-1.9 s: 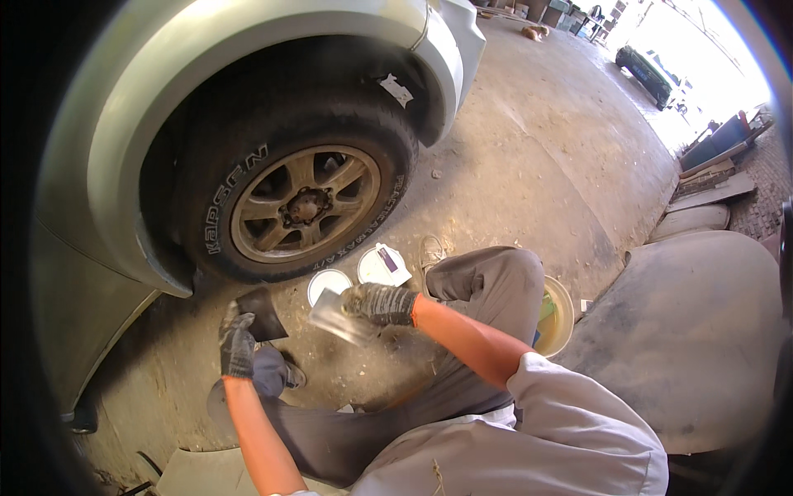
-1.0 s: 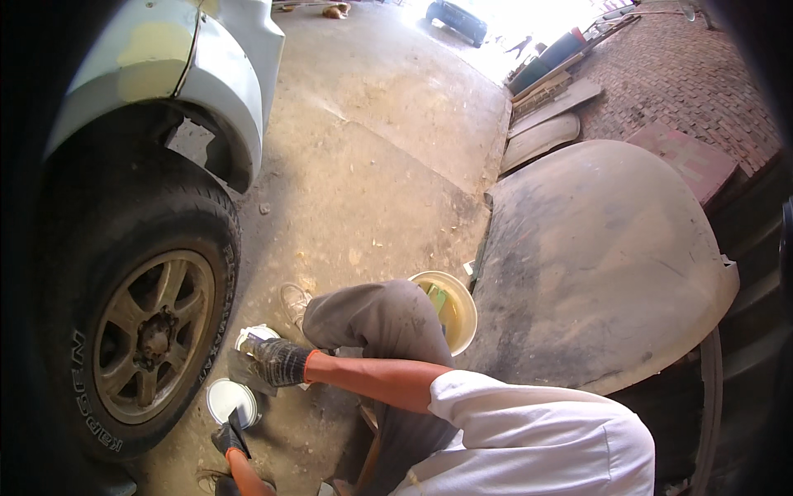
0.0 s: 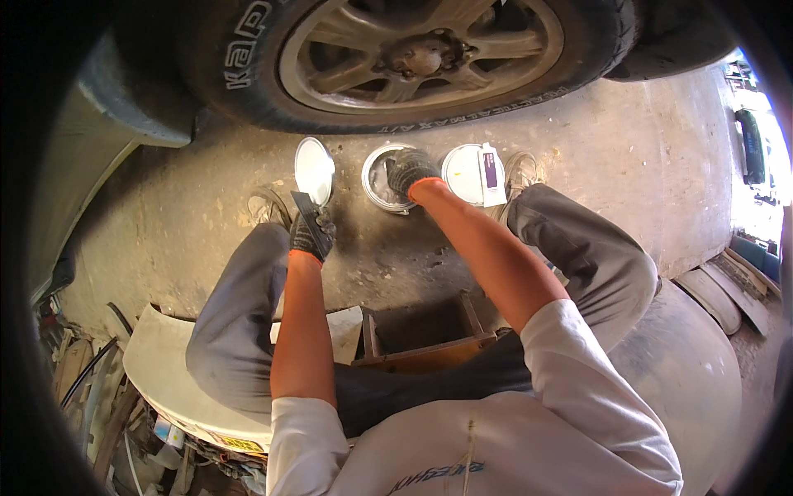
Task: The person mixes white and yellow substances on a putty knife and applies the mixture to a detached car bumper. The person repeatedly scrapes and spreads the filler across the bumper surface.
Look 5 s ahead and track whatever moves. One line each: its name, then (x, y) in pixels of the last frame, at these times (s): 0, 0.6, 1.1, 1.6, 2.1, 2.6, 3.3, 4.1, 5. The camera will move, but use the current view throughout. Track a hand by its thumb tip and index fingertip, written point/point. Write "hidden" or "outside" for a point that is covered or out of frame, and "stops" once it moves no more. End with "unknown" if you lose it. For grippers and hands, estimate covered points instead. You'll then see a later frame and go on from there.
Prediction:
dark metal putty scraper (mixing plate): (306, 213) (326, 211) (331, 208) (315, 213) (311, 212) (317, 222) (324, 227) (328, 226) (325, 233)
grey steel putty scraper: (389, 174) (376, 183) (376, 182) (388, 188) (406, 169) (401, 178) (403, 189) (412, 178) (385, 196)
round white can lid: (313, 171) (341, 160) (345, 159) (321, 169) (301, 189) (304, 202) (313, 200) stops
left hand: (310, 202)/(313, 203) (335, 196)/(340, 202) (341, 192)/(350, 200) (319, 198)/(330, 205) (308, 202)/(317, 210) (310, 215)/(322, 222) (316, 220)/(326, 228) (321, 212)/(332, 223) (317, 220)/(327, 227)
right hand: (388, 175)/(399, 169) (375, 185)/(381, 182) (368, 193)/(378, 185) (381, 191)/(382, 189) (409, 167)/(421, 167) (405, 177)/(416, 177) (404, 185)/(401, 187) (422, 188)/(418, 193) (410, 199)/(397, 202)

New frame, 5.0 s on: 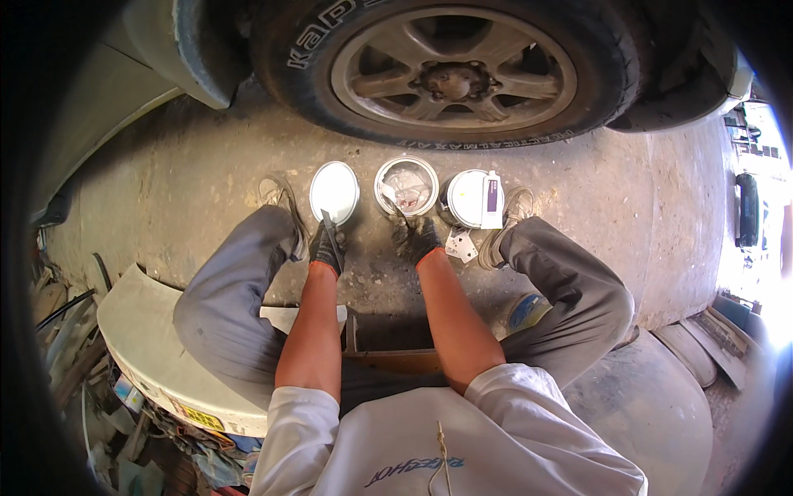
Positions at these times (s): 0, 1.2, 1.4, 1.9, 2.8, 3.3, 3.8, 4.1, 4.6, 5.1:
dark metal putty scraper (mixing plate): (328, 228) (401, 212) (392, 209) (382, 186) (368, 331) (349, 338) (350, 299) (342, 287) (383, 268) (341, 268)
grey steel putty scraper: (392, 205) (467, 176) (471, 179) (488, 220) (469, 309) (456, 213) (479, 177) (501, 173) (542, 200) (540, 226)
round white can lid: (333, 192) (406, 185) (406, 186) (416, 331) stops
left hand: (324, 214)/(331, 222) (387, 202)/(373, 202) (380, 196)/(369, 206) (343, 159)/(351, 172) (291, 337)/(318, 305) (285, 360)/(283, 315) (282, 332)/(289, 277) (275, 327)/(282, 269) (291, 292)/(322, 251) (242, 298)/(267, 260)
right hand: (413, 212)/(401, 212) (509, 190)/(489, 166) (528, 207)/(503, 186) (567, 253)/(562, 246) (524, 342)/(538, 335) (555, 295)/(552, 276) (565, 276)/(565, 236) (580, 268)/(589, 224) (597, 298)/(617, 248) (613, 259)/(606, 229)

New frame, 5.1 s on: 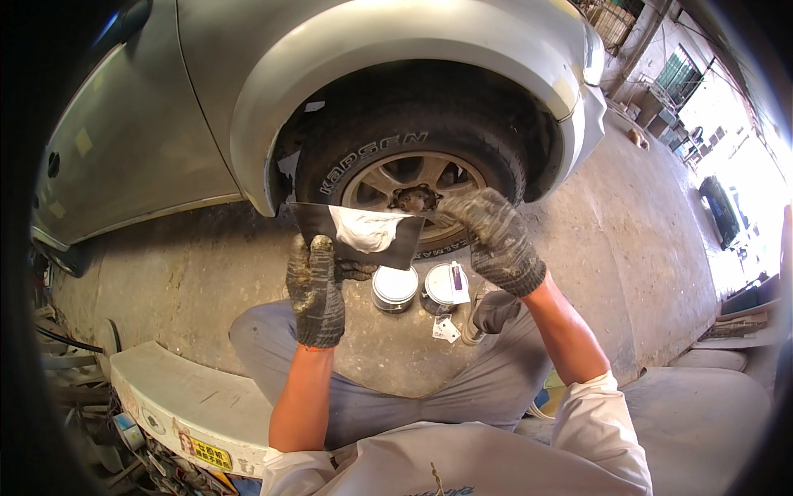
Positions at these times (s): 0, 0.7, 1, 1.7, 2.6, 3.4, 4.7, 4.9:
dark metal putty scraper (mixing plate): (361, 234) (367, 232) (388, 286) (368, 316) (368, 278) (356, 269) (462, 328) (448, 321)
grey steel putty scraper: (428, 213) (428, 216) (440, 219) (391, 287) (406, 249) (408, 271) (444, 268) (467, 278)
left hand: (323, 241)/(332, 235) (321, 237)/(327, 233) (350, 293)/(343, 260) (366, 302)/(373, 271) (334, 275)/(337, 275) (323, 265)/(330, 269) (419, 311)/(426, 307) (411, 305)/(417, 300)
right hand: (476, 225)/(446, 201) (457, 236)/(460, 212) (439, 236)/(432, 229) (398, 292)/(389, 276) (429, 271)/(430, 258) (435, 294)/(421, 269) (434, 295)/(428, 271) (436, 284)/(428, 264)

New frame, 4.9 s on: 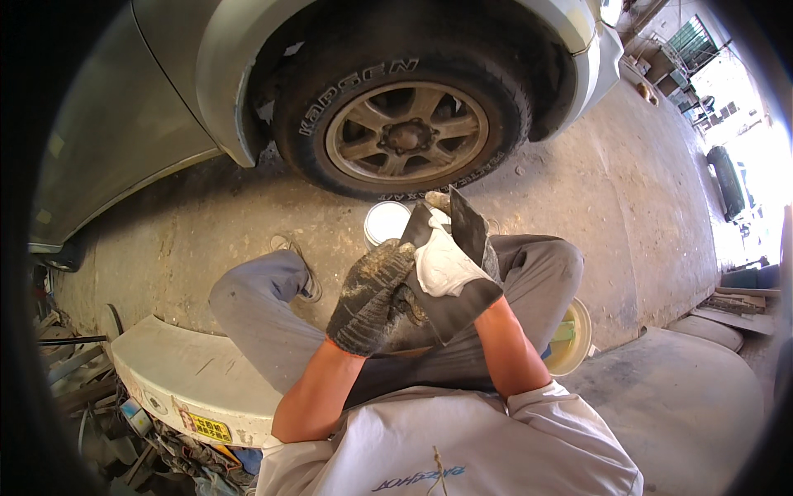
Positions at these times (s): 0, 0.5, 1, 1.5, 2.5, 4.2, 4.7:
dark metal putty scraper (mixing plate): (446, 275) (438, 269) (382, 248) (363, 237) (381, 270) (360, 209) (365, 208)
grey steel putty scraper: (467, 223) (453, 217) (436, 211) (444, 212) (353, 204) (309, 188) (319, 186)
white hardener tube with purple label: (457, 221) (457, 221) (457, 221) (457, 221) (457, 221) (405, 238) (397, 232)
left hand: (402, 257)/(410, 250) (396, 251)/(402, 247) (347, 240)/(349, 243) (325, 231)/(328, 235) (343, 257)/(346, 247) (331, 204)/(331, 203) (340, 204)/(341, 207)
right hand: (432, 230)/(423, 206) (415, 241)/(410, 215) (453, 220)/(450, 210) (463, 210)/(452, 202) (374, 220)/(375, 213) (411, 258)/(408, 253) (407, 240)/(394, 238)

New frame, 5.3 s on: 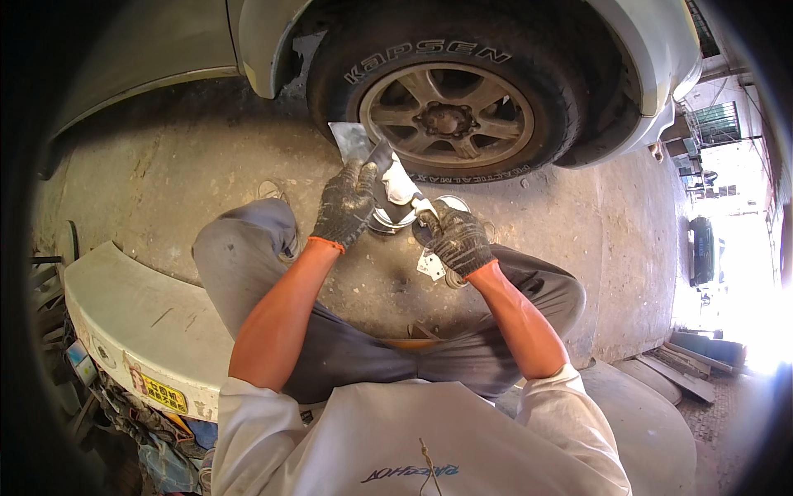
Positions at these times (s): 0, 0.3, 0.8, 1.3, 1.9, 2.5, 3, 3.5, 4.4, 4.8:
dark metal putty scraper (mixing plate): (394, 182) (395, 183) (395, 185) (395, 186) (379, 183) (428, 253) (441, 282) (498, 309) (383, 208) (390, 213)
grey steel putty scraper: (351, 141) (353, 142) (354, 143) (355, 143) (338, 142) (405, 191) (496, 197) (483, 211) (498, 218) (432, 246)
white hardener tube with purple label: (425, 210) (422, 210) (421, 211) (419, 213) (459, 213) (454, 223) hidden hidden hidden (494, 226)
left hand: (371, 167)/(370, 168) (372, 168)/(370, 169) (373, 169)/(365, 160) (373, 171)/(365, 159) (358, 169)/(351, 162) (409, 241)/(402, 243) (406, 266)/(414, 260) (454, 280)/(463, 272) (347, 215)/(350, 213) (359, 224)/(353, 216)
right hand: (427, 228)/(427, 215) (423, 229)/(426, 216) (421, 226)/(428, 218) (420, 226)/(427, 218) (449, 218)/(451, 210) (450, 209)/(452, 210) (508, 196)/(487, 189) (455, 244)/(443, 227) (507, 227)/(498, 221) (450, 247)/(450, 253)

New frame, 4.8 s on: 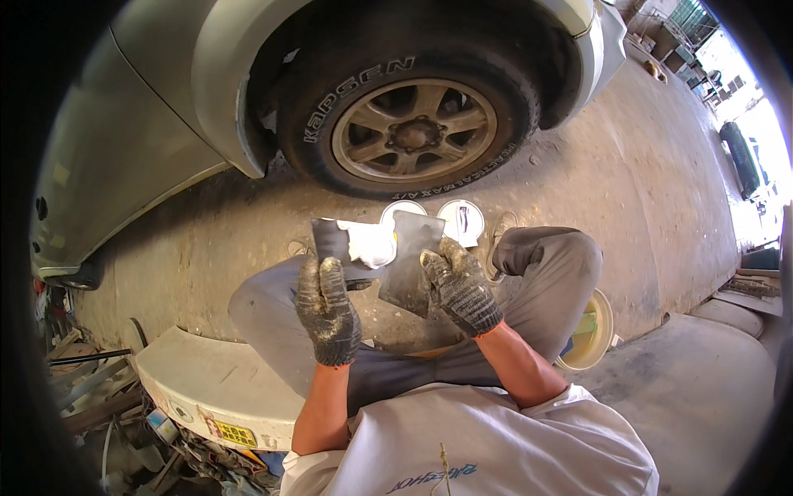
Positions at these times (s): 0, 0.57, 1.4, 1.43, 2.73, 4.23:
dark metal putty scraper (mixing plate): (353, 247) (390, 284) (347, 233) (350, 235) (332, 242) (364, 243)
grey steel putty scraper: (411, 260) (406, 225) (390, 246) (395, 238) (393, 248) hidden
left hand: (327, 264)/(326, 259) (361, 291)/(371, 280) (326, 247)/(333, 245) (327, 247)/(334, 245) (323, 268)/(310, 253) (357, 274)/(335, 234)
right hand: (425, 257)/(434, 261) (424, 218)/(431, 211) (433, 269)/(399, 244) (433, 269)/(401, 241) (406, 241)/(414, 244) (442, 266)/(432, 236)

